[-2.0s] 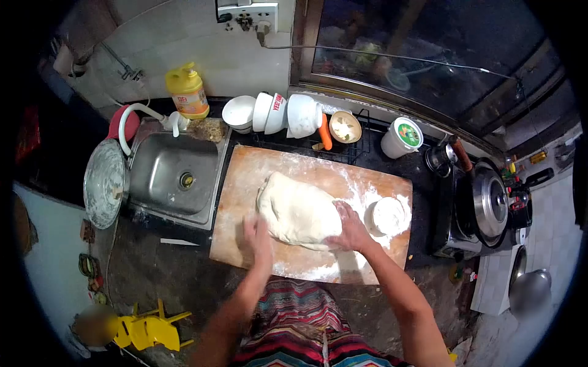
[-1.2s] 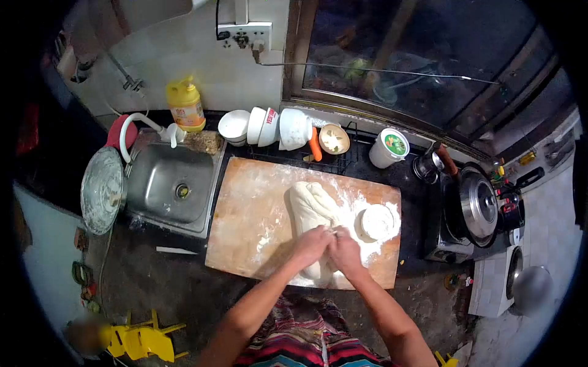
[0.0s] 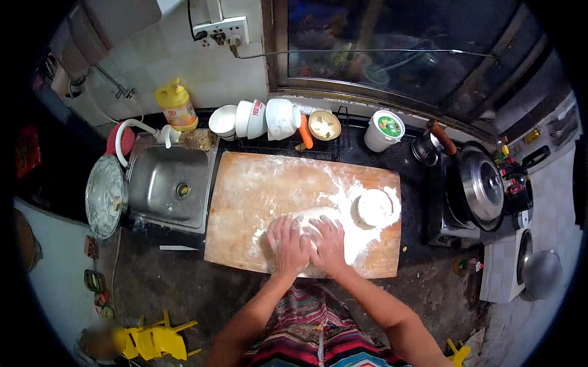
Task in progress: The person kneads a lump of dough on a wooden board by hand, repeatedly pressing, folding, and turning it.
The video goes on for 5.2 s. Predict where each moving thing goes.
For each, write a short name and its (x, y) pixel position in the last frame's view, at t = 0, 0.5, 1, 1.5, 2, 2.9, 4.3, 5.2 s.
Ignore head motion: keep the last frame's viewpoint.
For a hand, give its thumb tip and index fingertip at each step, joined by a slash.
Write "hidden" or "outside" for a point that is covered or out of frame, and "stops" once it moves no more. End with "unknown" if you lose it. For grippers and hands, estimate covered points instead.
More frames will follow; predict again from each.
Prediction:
large lump of white dough: (307, 239) (298, 208) (302, 223) (299, 232) (293, 198) (287, 233) (304, 213) (300, 206)
left hand: (305, 238)/(298, 220) (298, 191)/(294, 179) (310, 187)/(302, 188) (306, 241)/(299, 222) (301, 169)/(297, 167) (297, 232)/(295, 215) (263, 245)/(252, 236) (298, 170)/(284, 161)
right hand: (306, 245)/(307, 230) (303, 193)/(309, 182) (299, 247)/(302, 227) (319, 253)/(312, 221) (309, 196)/(321, 173) (307, 256)/(313, 216) (322, 239)/(338, 215) (285, 200)/(297, 212)

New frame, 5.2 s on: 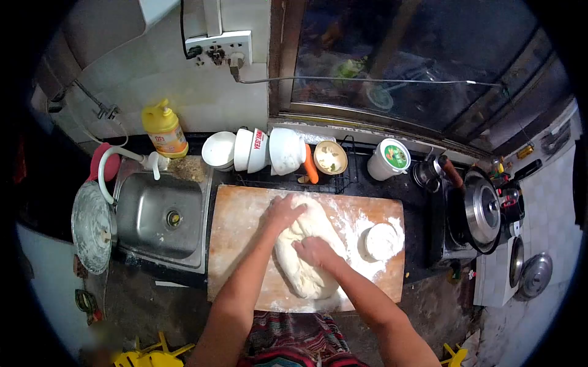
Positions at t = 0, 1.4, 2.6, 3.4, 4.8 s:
large lump of white dough: (308, 246) (301, 241) (304, 248) (307, 283) (319, 261)
left hand: (305, 208)/(287, 196) (303, 201)/(298, 200) (308, 224)/(303, 215) (319, 287)/(315, 272) (350, 287)/(337, 267)
right hand: (293, 241)/(304, 251) (312, 201)/(321, 199) (323, 227)/(326, 218) (334, 310)/(334, 273) (354, 276)/(362, 263)

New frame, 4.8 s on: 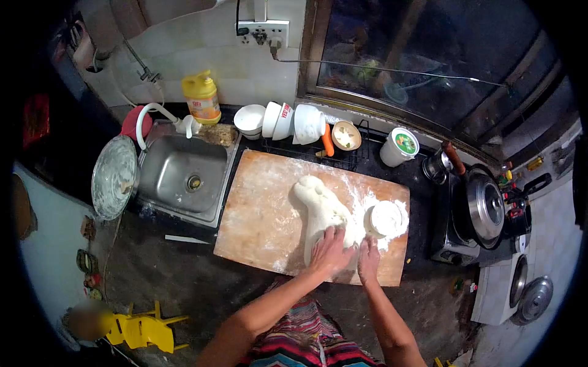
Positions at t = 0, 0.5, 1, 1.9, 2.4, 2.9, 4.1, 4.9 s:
large lump of white dough: (325, 222) (328, 221) (326, 219) (330, 249) (334, 247) (303, 213) (283, 206) (282, 207)
left hand: (351, 247)/(341, 226) (310, 247)/(296, 229) (299, 220)/(295, 209) (326, 220)/(332, 213) (320, 206)/(329, 214) (299, 200)/(296, 183) (263, 187)/(261, 178) (257, 185)/(256, 181)
right hand: (356, 244)/(365, 235) (339, 238)/(357, 217) (341, 222)/(356, 199) (334, 262)/(339, 251) (354, 256)/(375, 243) (308, 234)/(316, 221) (318, 231)/(328, 214) (320, 250)/(320, 241)

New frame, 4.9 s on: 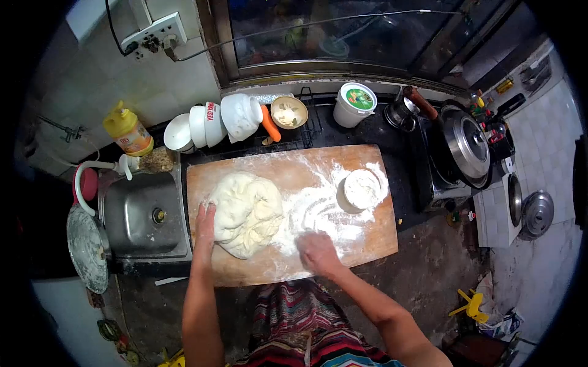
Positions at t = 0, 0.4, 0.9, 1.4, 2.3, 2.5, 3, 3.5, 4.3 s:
large lump of white dough: (246, 214) (246, 214) (246, 214) (245, 213) (285, 220) (281, 211) (272, 204) (287, 236) (270, 198)
left hand: (211, 203)/(210, 196) (211, 204)/(211, 198) (210, 203)/(211, 199) (210, 201)/(214, 198) (280, 218)/(265, 202) (277, 202)/(264, 189) (254, 158)/(253, 165) (293, 230)/(284, 216) (269, 159)/(267, 164)
right hand: (302, 249)/(298, 238) (321, 235)/(318, 225) (314, 226)/(312, 220) (278, 198)/(279, 185) (283, 213)/(281, 193) (282, 196)/(281, 180) (277, 170)/(279, 161) (303, 234)/(299, 213) (288, 165)/(291, 163)

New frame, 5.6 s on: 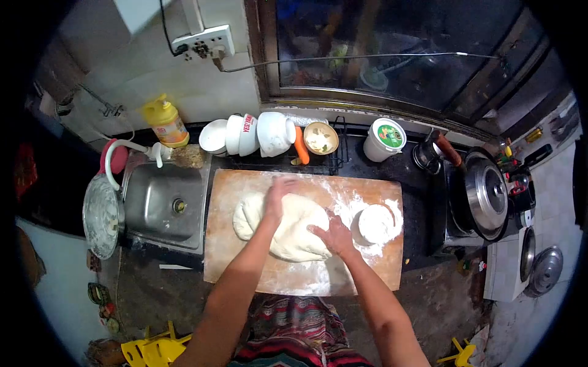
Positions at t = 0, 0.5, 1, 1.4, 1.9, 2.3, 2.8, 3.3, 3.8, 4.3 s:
large lump of white dough: (287, 226) (280, 237) (288, 237) (285, 221) (301, 254) (305, 256) (288, 223) (301, 256) (293, 243) (290, 223)
left hand: (280, 178)/(292, 180) (285, 249)/(265, 234) (289, 246)/(287, 244) (262, 202)/(246, 193) (315, 276)/(316, 269) (307, 260)/(295, 252) (286, 189)/(278, 181) (311, 243)/(302, 230) (301, 233)/(295, 219) (296, 188)/(292, 190)
right hand: (309, 228)/(329, 211) (306, 248)/(300, 249) (302, 255)/(310, 258) (276, 226)/(282, 229) (299, 211)/(304, 193) (309, 258)/(311, 239) (296, 183)/(309, 178) (320, 278)/(318, 267) (307, 231)/(308, 216) (308, 193)/(313, 192)

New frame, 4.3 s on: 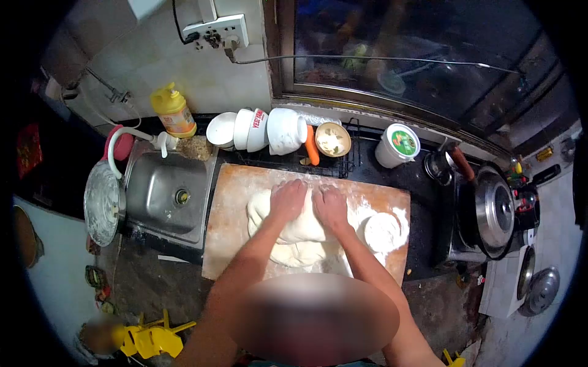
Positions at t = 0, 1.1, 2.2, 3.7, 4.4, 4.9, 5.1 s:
large lump of white dough: (294, 226) (290, 226) (312, 241) (313, 267) (299, 228) (309, 272) (303, 258)
left hand: (303, 190)/(299, 191) (310, 201)/(305, 194) (339, 264)/(329, 252) (318, 274)/(309, 256) (298, 181)/(291, 182) (314, 268)/(306, 249) (309, 263)/(300, 242)
right hand: (316, 197)/(321, 196) (312, 234)/(330, 206) (331, 263)/(335, 263) (320, 272)/(320, 254) (313, 192)/(318, 186) (325, 269)/(326, 253) (315, 258)/(316, 239)

